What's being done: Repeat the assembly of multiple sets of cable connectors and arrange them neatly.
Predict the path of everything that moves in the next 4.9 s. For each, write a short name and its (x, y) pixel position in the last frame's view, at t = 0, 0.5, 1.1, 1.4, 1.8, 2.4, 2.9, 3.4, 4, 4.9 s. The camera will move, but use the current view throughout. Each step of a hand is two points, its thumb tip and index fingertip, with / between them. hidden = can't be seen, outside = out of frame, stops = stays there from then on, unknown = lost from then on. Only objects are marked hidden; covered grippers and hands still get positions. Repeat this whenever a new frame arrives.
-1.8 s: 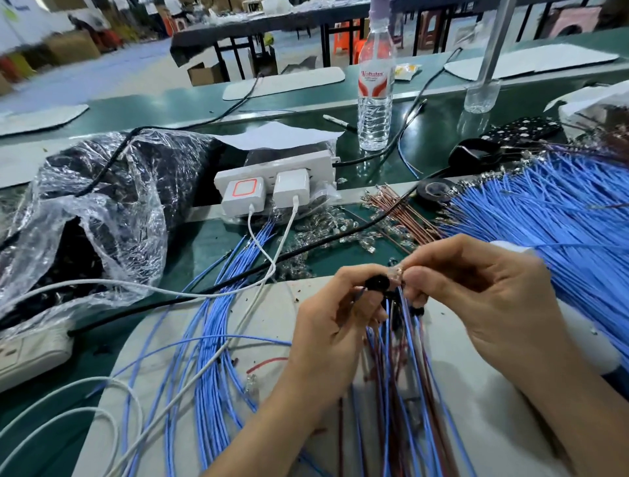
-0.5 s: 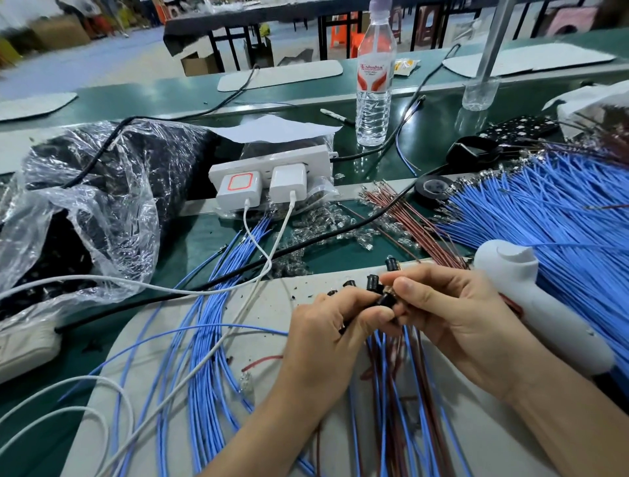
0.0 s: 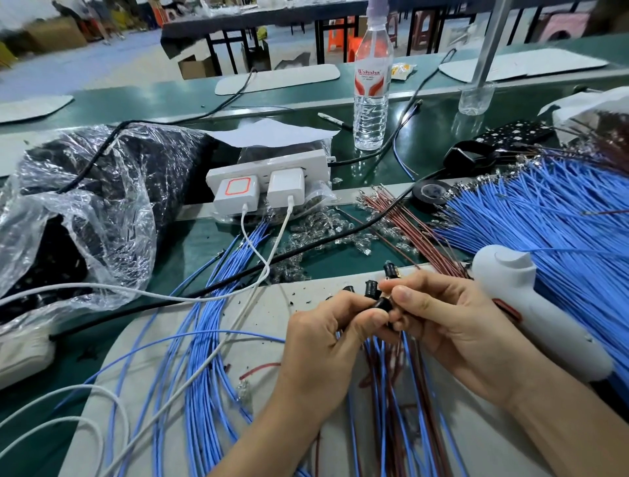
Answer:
black socket connector with blue wire: (382, 305) (382, 305) (373, 293) (372, 295) (374, 297) (397, 312) (399, 322) (384, 302) (384, 305) (386, 310)
small metal terminal clip: (387, 295) (405, 280) (427, 261) (396, 292) (400, 297) (406, 304) hidden hidden hidden hidden
left hand: (390, 309)/(394, 313) (384, 307)/(392, 310) (374, 298)/(383, 294) (375, 302)/(384, 287) (373, 303)/(386, 284) (410, 321)/(405, 312) (402, 326)/(405, 328) (381, 304)/(386, 314) (383, 306)/(391, 314) (393, 313)/(392, 316)
right hand: (405, 301)/(383, 294) (399, 300)/(382, 291) (435, 264)/(426, 247) (414, 287)/(407, 281) (386, 293)/(390, 285) (414, 293)/(408, 307) (403, 318)/(408, 323) (399, 293)/(382, 301) (398, 297)/(385, 300) (399, 301)/(391, 304)

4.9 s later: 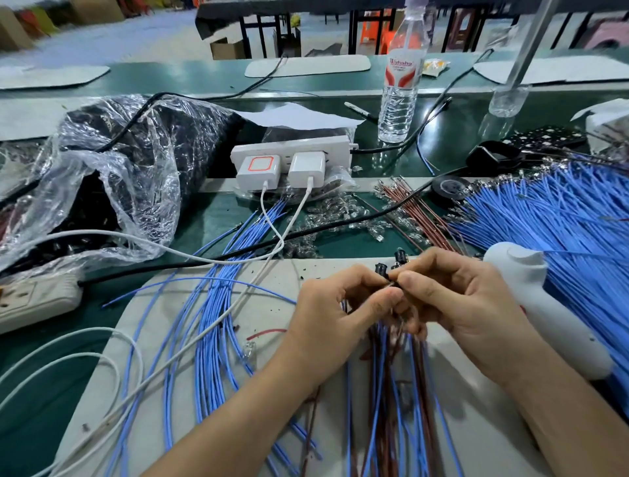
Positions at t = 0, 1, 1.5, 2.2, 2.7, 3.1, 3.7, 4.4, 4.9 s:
black socket connector with blue wire: (392, 287) (390, 278) (388, 271) (394, 274) (385, 267) (387, 265) (382, 259) (392, 271) (385, 268)
left hand: (399, 290)/(398, 294) (391, 281)/(400, 259) (393, 278)/(397, 252) (397, 282)/(398, 259) (396, 278)/(392, 254) (394, 276)/(387, 258) (389, 269)/(387, 256) (391, 275)/(396, 254) (388, 272)/(395, 253)
right hand: (407, 278)/(398, 282) (381, 284)/(378, 265) (376, 283)/(373, 279) (378, 281)/(372, 279) (376, 282)/(372, 277) (378, 284)/(368, 280) (377, 284)/(364, 281) (374, 278)/(374, 274) (375, 274)/(380, 268)

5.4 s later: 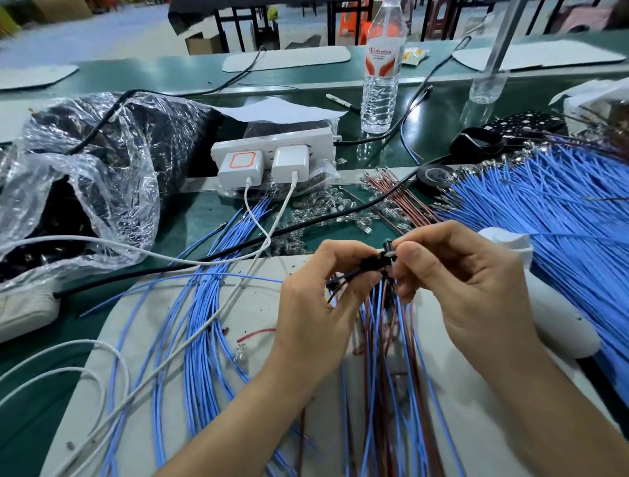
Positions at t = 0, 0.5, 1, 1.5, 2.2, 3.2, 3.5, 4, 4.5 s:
black socket connector with blue wire: (374, 263) (382, 273) (381, 272) (386, 268) (368, 275) (373, 272) (381, 274) (383, 281) (381, 283)
small metal terminal clip: (390, 256) (386, 261) (393, 263) (401, 266) (384, 270) hidden hidden hidden hidden
left hand: (375, 271)/(376, 249) (383, 281)/(381, 265) (386, 280)/(385, 266) (389, 280)/(389, 264) (377, 274)/(391, 272) (383, 280)/(381, 259) (382, 276)/(387, 272) (389, 287)/(393, 274) (391, 292)/(391, 280)
right hand: (403, 246)/(395, 248) (398, 263)/(392, 272) (406, 263)/(406, 275) (413, 249)/(372, 281) (403, 257)/(372, 275) (392, 270)/(387, 263) (397, 267)/(392, 264) (397, 274)/(404, 278) (395, 276)/(403, 279)

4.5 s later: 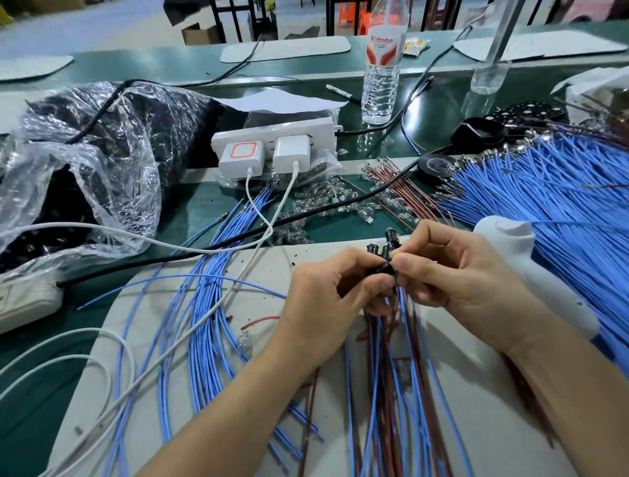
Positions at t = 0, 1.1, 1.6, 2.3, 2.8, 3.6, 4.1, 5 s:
black socket connector with blue wire: (384, 269) (366, 247) (379, 255) (384, 258) (389, 268) (391, 269) (390, 256) (376, 277)
small metal terminal clip: hidden (417, 230) (411, 235) (400, 251) hidden hidden (404, 254) (406, 281)
left hand: (394, 278)/(394, 267) (369, 252)/(377, 239) (386, 257)/(387, 244) (385, 265)/(386, 245) (395, 272)/(395, 262) (399, 275)/(390, 271) (389, 260)/(398, 246) (406, 270)/(398, 272)
right hand: (398, 263)/(406, 265) (414, 239)/(416, 222) (423, 232)/(421, 236) (400, 255)/(396, 246) (410, 267)/(402, 264) (411, 273)/(407, 271) (414, 249)/(371, 249) (381, 240)/(355, 265)

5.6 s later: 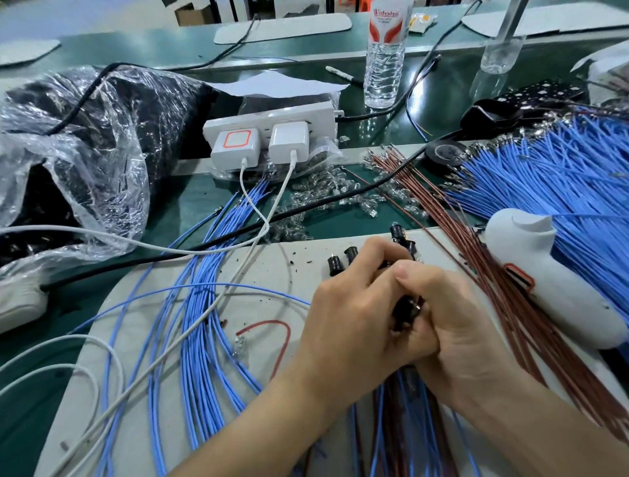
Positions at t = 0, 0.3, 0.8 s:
black socket connector with blue wire: (406, 310) (412, 314) (388, 256)
left hand: (423, 299)/(410, 279) (442, 297)/(419, 280) (395, 254)/(408, 233)
right hand: (398, 282)/(373, 299) (406, 278)/(405, 332) (391, 246)/(379, 264)

